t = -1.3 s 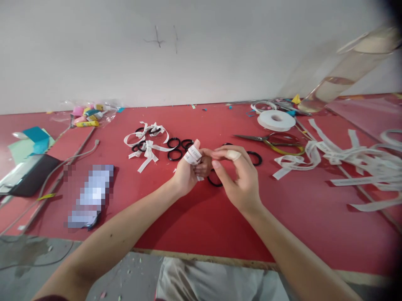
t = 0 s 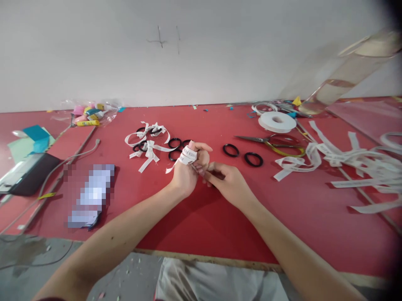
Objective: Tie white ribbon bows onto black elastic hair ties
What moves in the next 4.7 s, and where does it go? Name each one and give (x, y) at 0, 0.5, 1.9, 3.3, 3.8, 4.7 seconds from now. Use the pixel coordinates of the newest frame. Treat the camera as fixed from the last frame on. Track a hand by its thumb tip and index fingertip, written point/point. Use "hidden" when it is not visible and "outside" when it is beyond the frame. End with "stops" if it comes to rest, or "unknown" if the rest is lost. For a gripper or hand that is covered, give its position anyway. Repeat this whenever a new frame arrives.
white printed ribbon strip: (188, 156) (189, 160) (195, 163) (218, 177) (209, 167) (200, 157)
left hand: (191, 138)/(208, 152) (194, 141)/(205, 159) (213, 148)/(218, 179) (236, 172)/(246, 207) (220, 151)/(241, 184) (203, 140)/(210, 167)
right hand: (199, 171)/(205, 181) (199, 170)/(203, 170) (220, 156)/(212, 165) (222, 153)/(231, 130) (232, 153)/(229, 153) (221, 166)/(210, 167)

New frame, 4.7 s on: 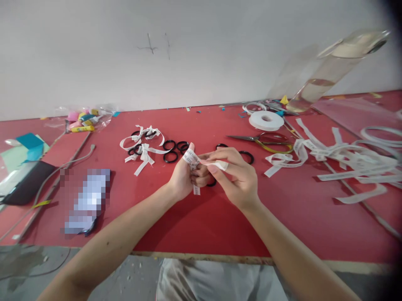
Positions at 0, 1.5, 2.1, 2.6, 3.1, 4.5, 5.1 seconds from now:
white printed ribbon strip: (192, 158) (181, 152) stops
black elastic hair tie: (210, 180) (202, 176) (198, 170) (212, 184) stops
scissors with yellow and red handles: (261, 141) (261, 141) (261, 141) (257, 140) (257, 138) (229, 163) (232, 162)
left hand: (195, 142)/(202, 167) (183, 137)/(193, 158) (182, 139)/(195, 160) (180, 137)/(194, 158) (184, 143)/(194, 157) (183, 145)/(191, 160) (182, 144)/(191, 159)
right hand: (211, 166)/(200, 167) (205, 168)/(204, 171) (206, 166)/(200, 167) (265, 142)/(258, 139) (265, 134)/(258, 128) (228, 158)/(225, 150) (229, 157)/(229, 149)

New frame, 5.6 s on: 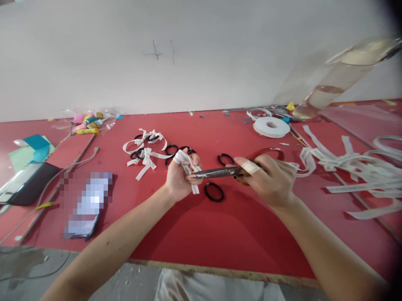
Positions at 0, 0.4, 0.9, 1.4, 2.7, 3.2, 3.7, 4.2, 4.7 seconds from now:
white printed ribbon strip: (183, 159) (182, 158) (185, 159) (183, 158) (197, 166) (198, 166) (208, 172) (205, 173) (196, 172)
black elastic hair tie: (214, 191) (214, 191) (214, 191) (217, 187) (221, 172) (213, 170) (215, 160) (209, 165) (203, 163)
scissors with yellow and red handles: (238, 171) (242, 167) (247, 155) (251, 156) stops
left hand: (184, 150)/(192, 165) (183, 150)/(191, 164) (188, 149)/(196, 166) (185, 147)/(197, 164) (204, 160)/(209, 177) (205, 159)/(211, 173) (220, 170)/(222, 184) (219, 172)/(218, 185) (196, 152)/(232, 186)
right hand: (237, 165)/(233, 159) (242, 161)/(238, 157) (252, 152)/(250, 145) (214, 179)/(210, 180) (225, 168)/(218, 173) (217, 169)/(213, 170) (218, 156)/(213, 158) (212, 147)/(206, 151) (211, 143)/(204, 147)

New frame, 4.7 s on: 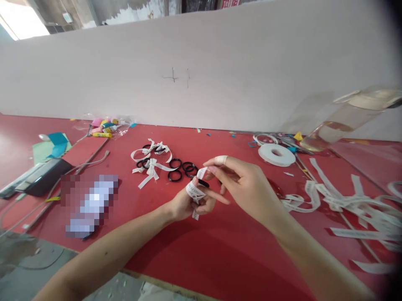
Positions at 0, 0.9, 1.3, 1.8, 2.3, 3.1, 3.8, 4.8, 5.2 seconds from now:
white printed ribbon strip: (195, 191) (206, 206) (197, 197) (191, 187) (196, 188) (200, 189) stops
black elastic hair tie: (203, 183) (204, 193) (199, 179) (193, 172) (192, 174) (195, 178) stops
left hand: (198, 172)/(228, 210) (223, 218)/(235, 214) (203, 191)/(205, 207) (195, 168)/(198, 194) (200, 174)/(222, 176) (207, 176)/(221, 177) (207, 176)/(203, 199) (209, 181)/(225, 197) (206, 179)/(224, 181)
right hand: (212, 166)/(206, 169) (226, 171)/(222, 174) (232, 195)/(217, 198) (206, 197)/(197, 200) (204, 209)/(194, 205) (208, 195)/(204, 193) (210, 196)/(212, 208) (210, 196)/(204, 201) (210, 197)/(205, 202)

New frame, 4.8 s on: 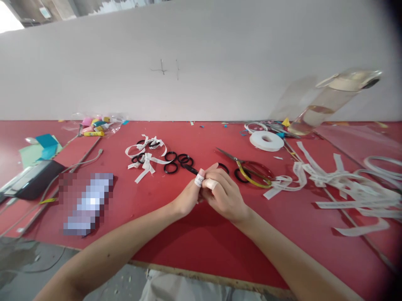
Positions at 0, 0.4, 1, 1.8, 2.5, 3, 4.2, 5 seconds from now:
black elastic hair tie: (192, 170) (189, 169) (191, 169) (193, 169) (189, 166) (187, 170) (210, 173) (212, 175)
left hand: (203, 168)/(219, 183) (200, 166)/(218, 168) (203, 166)/(216, 167) (205, 170)/(203, 191) (202, 166)/(214, 164) (203, 174)/(212, 164) (210, 176)/(212, 187) (205, 169)/(219, 167)
right hand: (205, 183)/(199, 187) (205, 183)/(200, 188) (207, 183)/(205, 185) (205, 186)/(209, 188) (205, 182)/(212, 181) (208, 181)/(216, 183) (216, 182)/(209, 179) (211, 181)/(207, 181)

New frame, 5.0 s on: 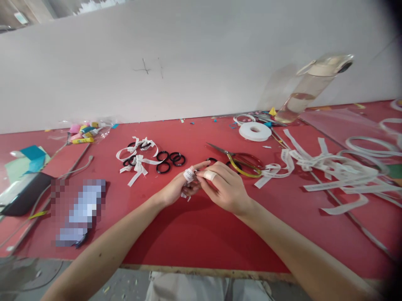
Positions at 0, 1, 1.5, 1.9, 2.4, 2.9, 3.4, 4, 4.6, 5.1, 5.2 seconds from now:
white printed ribbon strip: (190, 175) (190, 173) (190, 172) (184, 171) (182, 170) (184, 170) (185, 168) (183, 164) (187, 174) (189, 171) (190, 175)
black elastic hair tie: (202, 171) (205, 179) (198, 180) (196, 172) (195, 168) (194, 167) (195, 167) (192, 166) (200, 170) stops
left hand: (194, 166)/(209, 163) (195, 167)/(210, 166) (194, 167)/(208, 167) (190, 163)/(199, 156) (185, 159)/(197, 153) (188, 160)/(200, 158) (188, 160)/(194, 152) (184, 155)/(188, 150) (193, 170)/(193, 146) (192, 164)/(199, 151) (198, 174)/(198, 146)
right hand: (201, 178)/(197, 177) (199, 179)/(197, 182) (197, 182)/(192, 179) (196, 182)/(190, 180) (196, 187)/(189, 187) (195, 192)/(191, 196) (197, 191)/(194, 194) (198, 192)/(194, 195) (193, 181)/(192, 180) (192, 183)/(195, 192) (194, 180)/(196, 192)

